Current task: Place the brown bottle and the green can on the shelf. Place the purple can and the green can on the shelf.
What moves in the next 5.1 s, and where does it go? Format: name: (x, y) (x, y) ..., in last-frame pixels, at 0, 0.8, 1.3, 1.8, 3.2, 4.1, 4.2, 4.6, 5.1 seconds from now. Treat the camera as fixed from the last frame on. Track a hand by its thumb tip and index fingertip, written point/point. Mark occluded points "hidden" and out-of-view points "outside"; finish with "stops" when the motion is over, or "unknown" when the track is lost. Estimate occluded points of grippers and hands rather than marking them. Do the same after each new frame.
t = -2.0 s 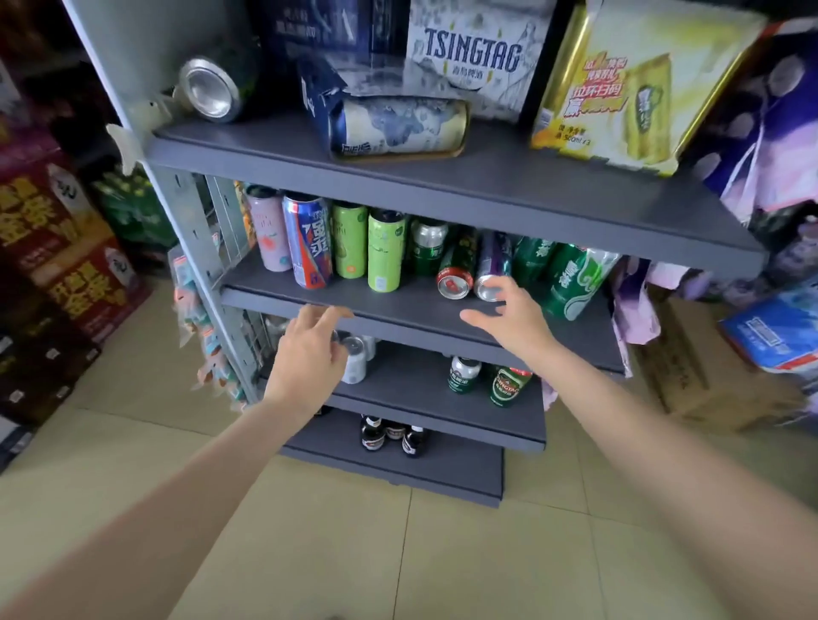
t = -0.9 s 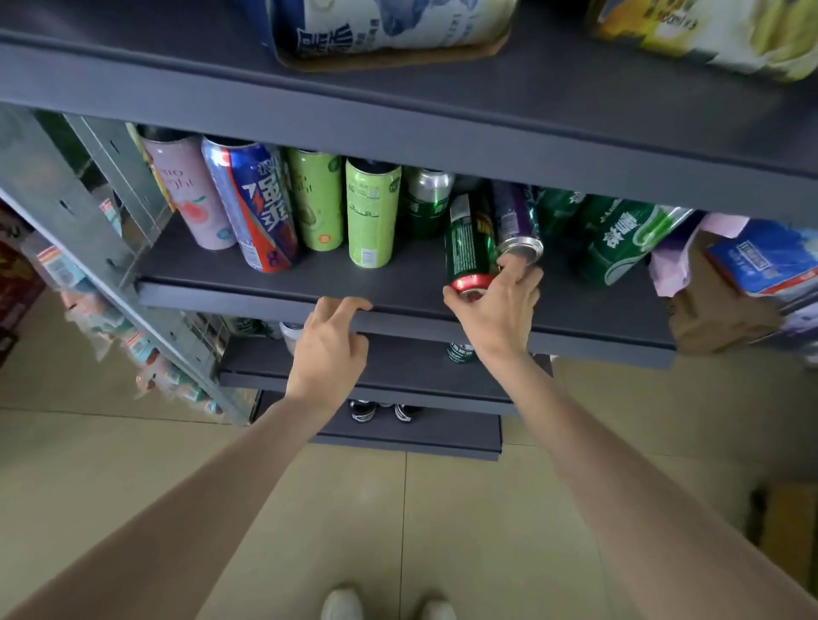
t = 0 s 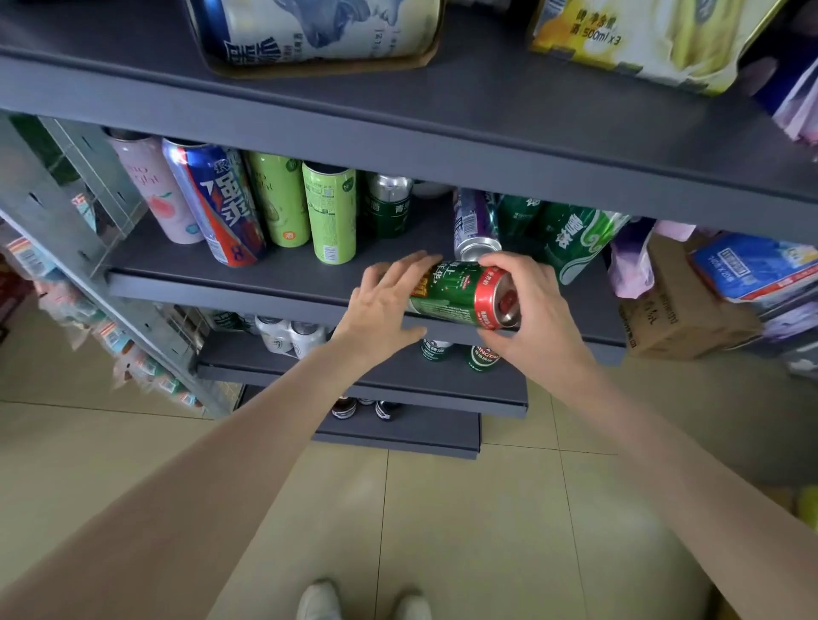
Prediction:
tall green can with red top and yellow lettering: (463, 295) (460, 323) (403, 227) (386, 227) (380, 244) stops
tall purple can: (474, 225) (474, 225) (474, 225) (472, 261) hidden hidden hidden hidden hidden
left hand: (425, 327)/(435, 250) (417, 353)/(417, 283) (403, 287)/(370, 237) (399, 286)/(363, 245) unknown
right hand: (481, 330)/(478, 261) (450, 346)/(486, 291) (463, 254)/(502, 239) (450, 293)/(499, 270) unknown

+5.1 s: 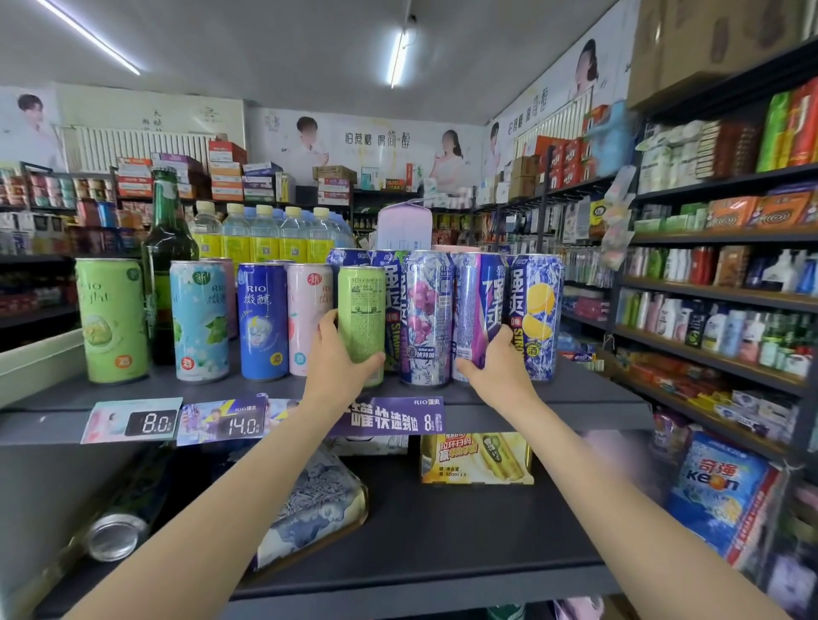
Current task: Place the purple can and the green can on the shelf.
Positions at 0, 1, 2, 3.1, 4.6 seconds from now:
green glass beer bottle: (167, 262) (167, 262) (172, 271) (201, 220) outside
left hand: (384, 353)/(342, 309) (214, 297)/(198, 271) (112, 284)/(78, 258) (125, 387)/(120, 314) outside
right hand: (459, 358)/(489, 333) (318, 275)/(332, 228) (138, 253)/(202, 224) (164, 173)/(221, 143) outside

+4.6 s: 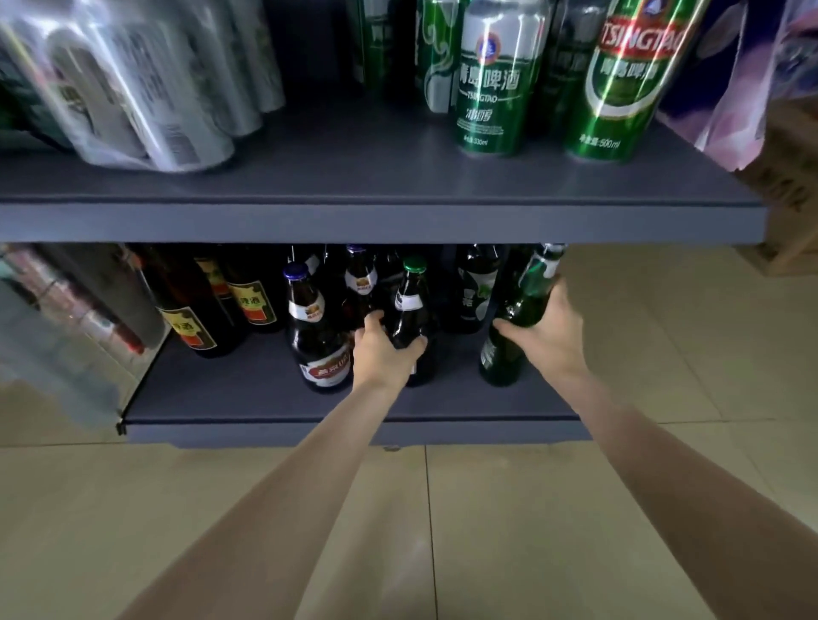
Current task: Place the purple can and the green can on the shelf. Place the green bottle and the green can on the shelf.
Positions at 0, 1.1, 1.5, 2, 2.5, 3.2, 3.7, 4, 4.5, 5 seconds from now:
green glass beer bottle: (521, 316) (520, 287) (525, 301) stops
tall green Tsingtao can with red top: (629, 74) (629, 74) (629, 74) (629, 74) (613, 80) (434, 68) (415, 84) (505, 88) outside outside
short green and silver Tsingtao can: (498, 77) (498, 77) (498, 77) (498, 77) (498, 77) (361, 62) (330, 47) stops
left hand: (423, 333)/(380, 306) (428, 335)/(395, 300) (420, 355)/(385, 315) (411, 263)/(424, 226) (517, 112)/(455, 9) (391, 106)/(312, 26) (313, 59)/outside outside unknown
right hand: (490, 322)/(536, 283) (490, 319)/(534, 304) (496, 360)/(526, 333) (624, 169)/(687, 105) (603, 121)/(677, 56) (424, 111)/(465, 62) (379, 95)/(440, 53) (467, 104)/outside unknown

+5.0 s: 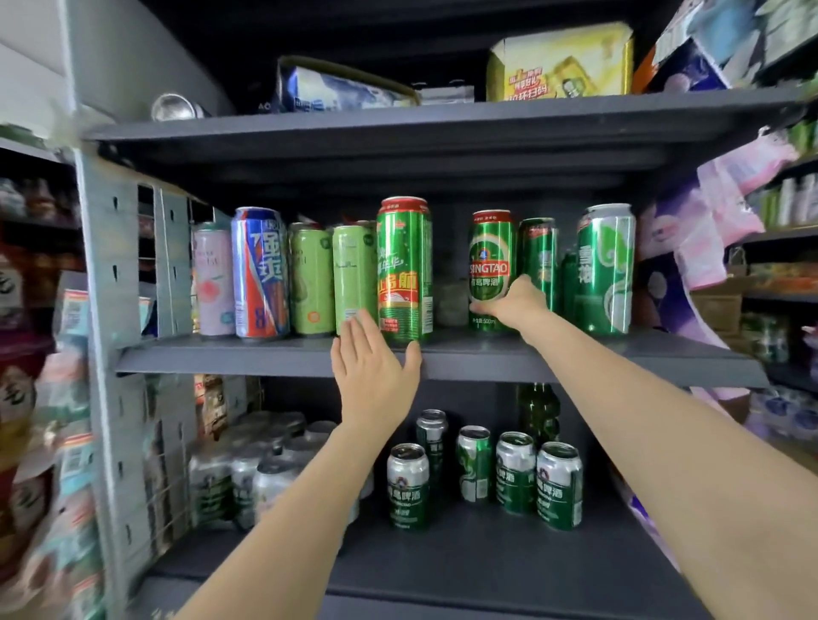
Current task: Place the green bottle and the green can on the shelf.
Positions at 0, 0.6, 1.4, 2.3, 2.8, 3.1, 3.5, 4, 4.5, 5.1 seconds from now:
short green and silver Tsingtao can: (559, 484) (559, 484) (535, 481) (500, 482) stops
green glass beer bottle: (538, 413) (538, 413) (538, 413) (538, 413) (548, 428) (588, 480) outside outside outside outside
left hand: (408, 338)/(353, 302) (456, 524)/(449, 485) (470, 544)/(445, 498) (471, 548)/(446, 504) (470, 547)/(445, 503) (466, 548)/(440, 507) outside outside outside outside
right hand: (467, 303)/(512, 284) (576, 447)/(581, 432) (513, 505)/(542, 470) (524, 454)/(558, 436) (524, 465)/(558, 437) (558, 539)/(581, 482) outside outside outside outside

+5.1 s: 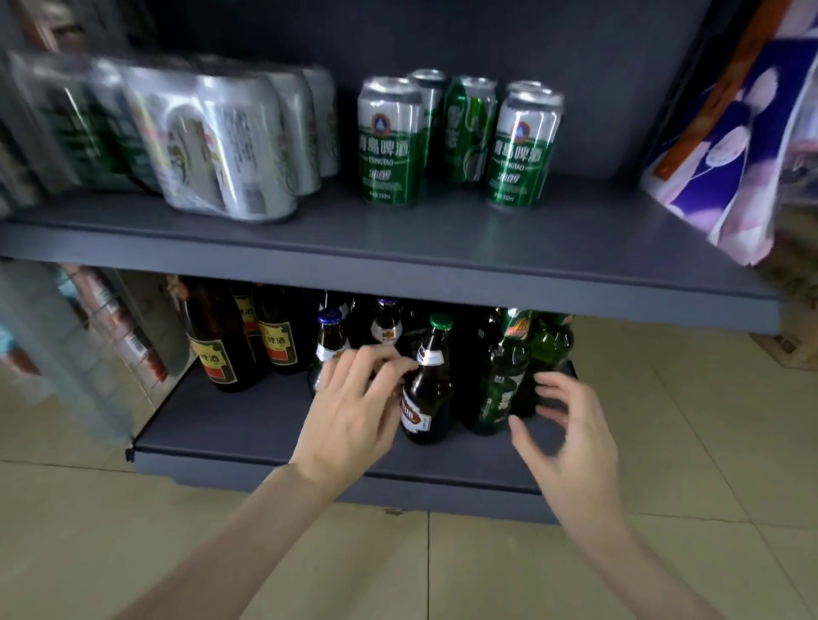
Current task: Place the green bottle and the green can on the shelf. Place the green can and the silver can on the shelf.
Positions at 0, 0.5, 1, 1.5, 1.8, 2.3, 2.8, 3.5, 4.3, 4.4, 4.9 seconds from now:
short green and silver Tsingtao can: (390, 141) (390, 141) (433, 139) (446, 121) stops
short green and silver Tsingtao can: hidden hidden hidden hidden hidden outside outside outside hidden outside (494, 168)
left hand: (385, 390)/(409, 359) (369, 224)/(340, 162) (365, 246)/(347, 201) outside outside outside outside outside unknown
right hand: (507, 420)/(530, 374) (459, 176)/(497, 96) (410, 135)/(432, 77) outside unknown

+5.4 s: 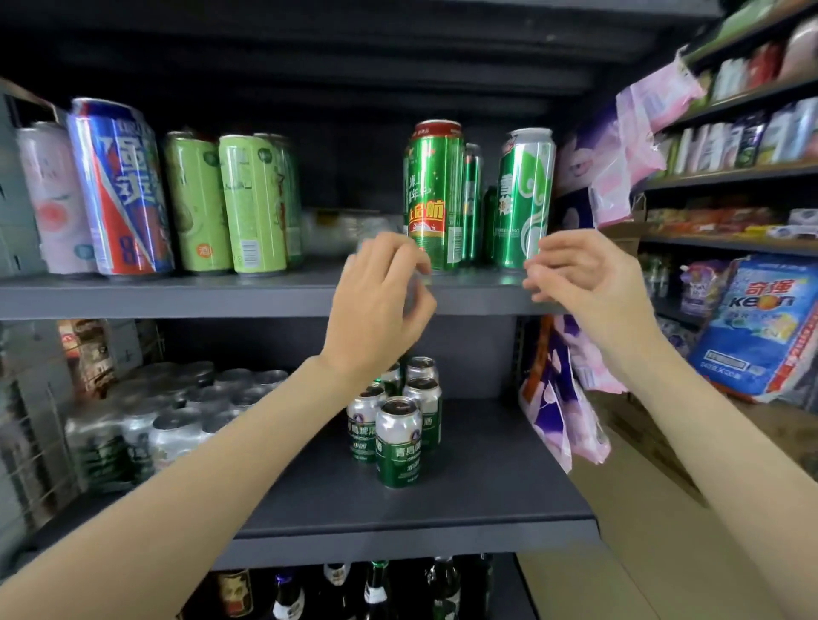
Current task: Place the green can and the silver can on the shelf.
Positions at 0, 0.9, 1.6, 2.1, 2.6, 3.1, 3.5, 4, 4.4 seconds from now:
tall green can with red top and yellow lettering: (435, 196) (390, 199) (391, 188) stops
tall green and white Snow beer can: (524, 198) (464, 200) (454, 196) stops
short green Snow beer can: (489, 224) (489, 224) (506, 220) (551, 277) (460, 426) (467, 434) stops
slim light green can: (253, 205) (253, 205) (253, 205) (253, 205) (253, 205) (253, 205) (253, 205) (259, 206) (299, 204)
left hand: (416, 279)/(419, 266) (415, 249)/(369, 229) (431, 209)/(357, 160) (394, 222)/(387, 185) (355, 386)/(374, 371) (244, 336)/(263, 316) (173, 234)/(154, 194) (178, 214)/(178, 157) (221, 161)/(193, 115)
right hand: (528, 267)/(535, 246) (443, 244)/(485, 219) (492, 217)/(520, 177) (528, 308)/(590, 218) (440, 437)/(464, 395) (400, 382)/(403, 347) (273, 240)/(296, 167) (227, 210)/(269, 130) (268, 206)/(309, 123)

